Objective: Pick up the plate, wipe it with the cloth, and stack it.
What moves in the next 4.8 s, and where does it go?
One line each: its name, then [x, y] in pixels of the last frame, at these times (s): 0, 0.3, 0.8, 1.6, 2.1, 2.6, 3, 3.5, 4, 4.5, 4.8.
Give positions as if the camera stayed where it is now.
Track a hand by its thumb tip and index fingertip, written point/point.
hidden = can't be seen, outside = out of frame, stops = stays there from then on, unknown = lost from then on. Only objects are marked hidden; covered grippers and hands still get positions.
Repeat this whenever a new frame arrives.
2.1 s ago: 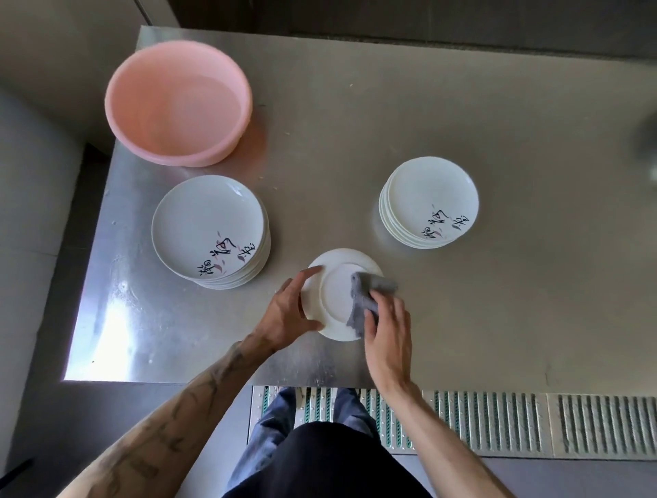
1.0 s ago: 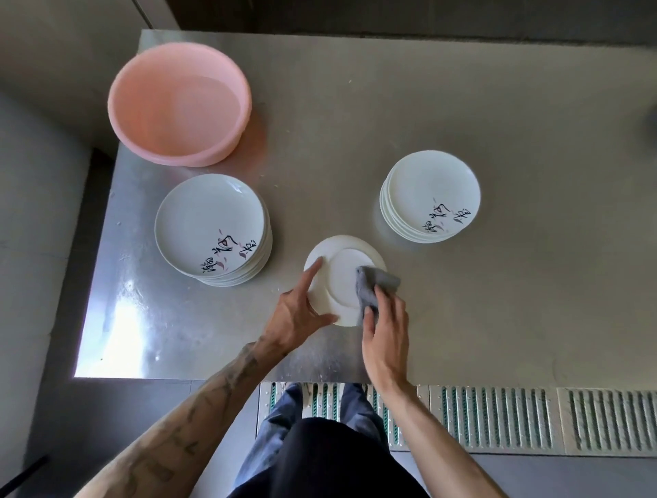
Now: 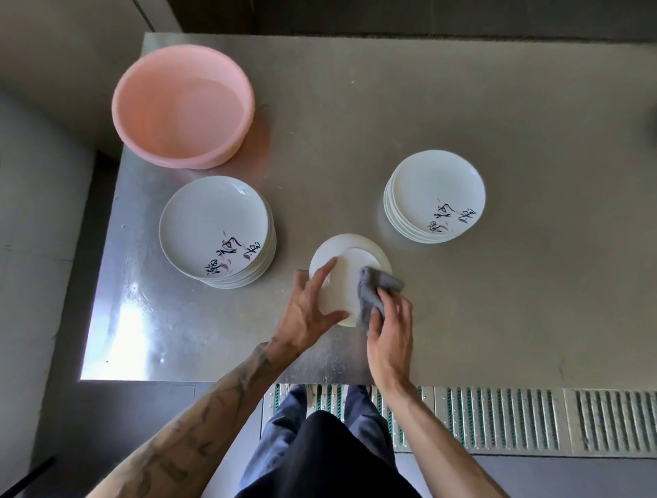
gray cloth: [376, 290] [369, 299] [377, 295] [376, 291] [369, 300] [370, 299] [370, 299] [395, 283] [408, 274] stops
white plate with calligraphy: [350, 279] [351, 285] [354, 278] [352, 277] [354, 280] [355, 282] [356, 272] [374, 182] [443, 179] [441, 189] [437, 193]
left hand: [346, 313]/[332, 260] [343, 310]/[330, 268] [329, 301]/[322, 289] [331, 311]/[332, 297] [338, 304]/[334, 281] [340, 306]/[335, 285] [334, 295]/[328, 283] [349, 212]/[345, 202] [412, 188]/[409, 187] [408, 219]/[407, 214] [404, 230]/[398, 216]
right hand: [375, 313]/[378, 291] [365, 324]/[369, 302] [373, 314]/[378, 298] [376, 310]/[379, 294] [362, 321]/[367, 305] [366, 316]/[369, 301] [375, 308]/[371, 295] [405, 287]/[403, 273] [420, 280]/[417, 264] stops

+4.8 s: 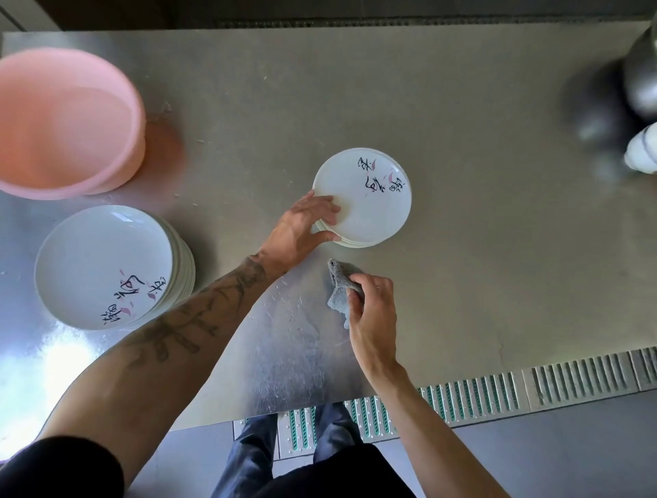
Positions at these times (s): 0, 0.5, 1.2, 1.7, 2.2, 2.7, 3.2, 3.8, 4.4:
gray cloth: [342, 287] [331, 290] [295, 298] [293, 300] [320, 296] [285, 290] [264, 313] [288, 299] [292, 311]
white plate with calligraphy: [104, 267] [104, 267] [104, 267] [143, 278] [275, 314] [279, 316] [281, 315] [281, 312] [286, 305]
left hand: [333, 238]/[326, 224] [323, 233]/[314, 215] [105, 262]/[54, 234] [89, 253]/[73, 247] [247, 286]/[250, 276] [262, 351]/[249, 283] [266, 350]/[243, 280] [265, 349]/[242, 278] [274, 354]/[238, 286]
right hand: [357, 292]/[351, 276] [345, 291]/[340, 276] [307, 299]/[300, 285] [306, 302]/[297, 287] [331, 299]/[325, 286] [286, 307]/[285, 292] [262, 315]/[263, 297] [281, 296]/[293, 276] [286, 307]/[301, 291]

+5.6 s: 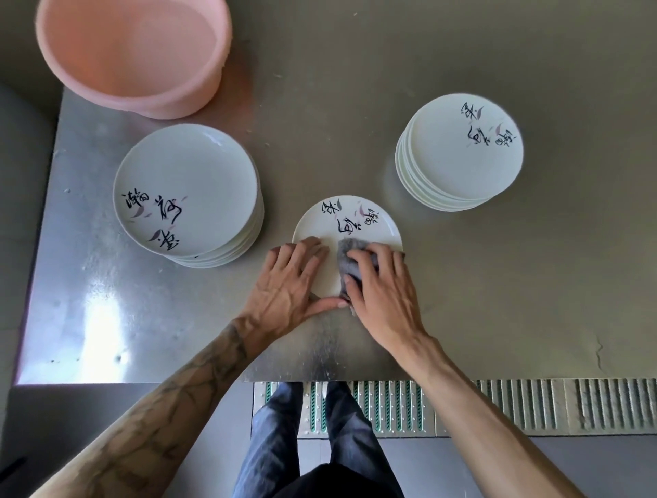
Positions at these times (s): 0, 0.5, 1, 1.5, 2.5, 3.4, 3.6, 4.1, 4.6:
gray cloth: [356, 263] [368, 246] [354, 261] [366, 265] [325, 229] [381, 245] [376, 266] stops
white plate with calligraphy: [347, 249] [352, 244] [353, 242] [355, 242] [355, 261] [351, 253] [353, 261] [348, 259] [346, 244]
left hand: [344, 295]/[317, 247] [333, 279]/[323, 245] [343, 296]/[333, 251] [326, 282]/[334, 252] [337, 276]/[320, 231] [337, 279]/[315, 220] [346, 292]/[322, 222] [346, 295]/[320, 229] [323, 268]/[307, 236]
right hand: [351, 277]/[355, 256] [364, 260]/[373, 236] [353, 275]/[355, 250] [376, 271]/[367, 250] [330, 231]/[324, 210] [384, 248]/[392, 224] [370, 280]/[387, 253] [374, 277]/[389, 249] [375, 280]/[388, 251]

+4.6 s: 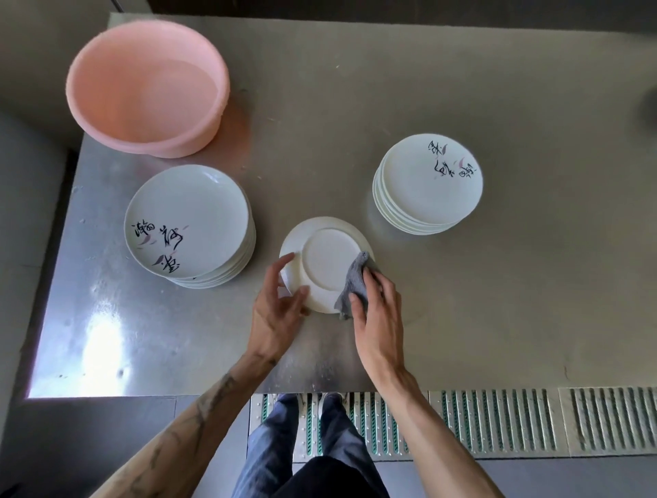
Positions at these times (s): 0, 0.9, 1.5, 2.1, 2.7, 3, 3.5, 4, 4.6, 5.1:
gray cloth: [355, 283] [348, 285] [350, 283] [347, 293] [367, 295] [386, 292] [400, 285] [407, 278] [397, 277] [369, 274]
white plate with calligraphy: [327, 265] [329, 266] [327, 267] [332, 271] [329, 258] [339, 212] [434, 159] [435, 174] stops
left hand: [307, 287]/[293, 258] [309, 281]/[293, 249] [311, 290]/[292, 248] [319, 304]/[304, 255] [314, 280]/[300, 263] [317, 226]/[313, 225] [411, 166]/[402, 166] [407, 205]/[405, 198] [368, 182]/[366, 174] [151, 216]/[120, 191]
right hand: [355, 297]/[366, 271] [340, 305]/[350, 276] [342, 297]/[356, 269] [331, 315]/[341, 282] [376, 305]/[373, 281] [397, 300]/[396, 280] [409, 292]/[406, 268] [415, 284]/[413, 262] [407, 282]/[404, 262] [379, 278]/[373, 262]

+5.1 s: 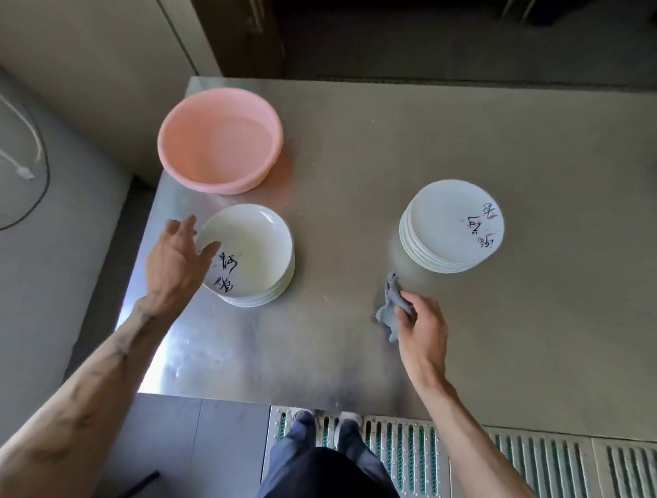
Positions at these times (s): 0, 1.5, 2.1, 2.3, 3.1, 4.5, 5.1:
gray cloth: [393, 306] [398, 316] [354, 304] [354, 301] [373, 302] [348, 322] [363, 338]
white plate with calligraphy: [243, 251] [361, 323] [371, 319] [371, 319] [370, 317] stops
left hand: [216, 245]/[194, 224] [325, 310]/[320, 304] [352, 353]/[332, 290] [353, 354]/[332, 290] [355, 354]/[331, 289] [357, 357]/[330, 293] [361, 354]/[329, 292]
right hand: [402, 310]/[397, 296] [408, 321]/[403, 305] [343, 322]/[343, 296] [353, 307]/[351, 285] [370, 306]/[377, 282] [342, 340]/[344, 309] [358, 349]/[358, 326]

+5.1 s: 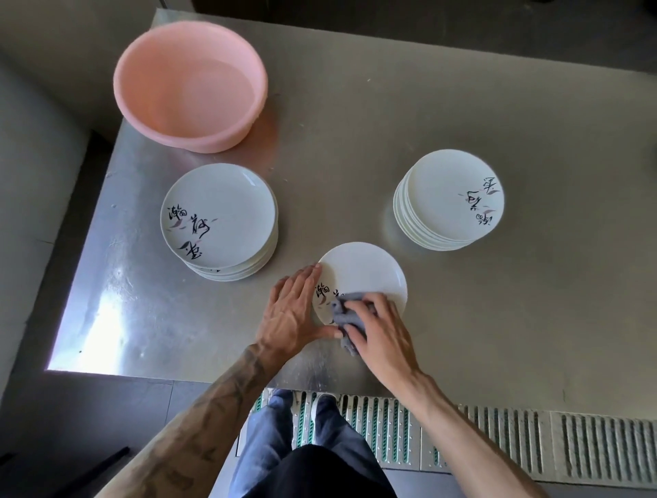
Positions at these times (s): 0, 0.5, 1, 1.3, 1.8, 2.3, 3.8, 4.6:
gray cloth: [351, 317] [398, 314] [411, 277] [366, 271] [371, 275] [373, 315] [340, 301] [357, 258]
white plate with calligraphy: [358, 291] [363, 284] [355, 263] [349, 305] [350, 304] [350, 303] [350, 288] [350, 285]
left hand: [348, 334]/[315, 267] [338, 324]/[330, 275] [333, 265]/[325, 269] [338, 298]/[318, 262] [332, 343]/[311, 263] [339, 341]/[312, 262] [338, 332]/[314, 268] [337, 325]/[308, 265]
right hand: [345, 329]/[345, 304] [404, 321]/[402, 306] [423, 278]/[424, 263] [372, 271]/[370, 259] [366, 284]/[370, 263] [360, 336]/[371, 306] [340, 320]/[339, 294] [355, 262]/[358, 243]

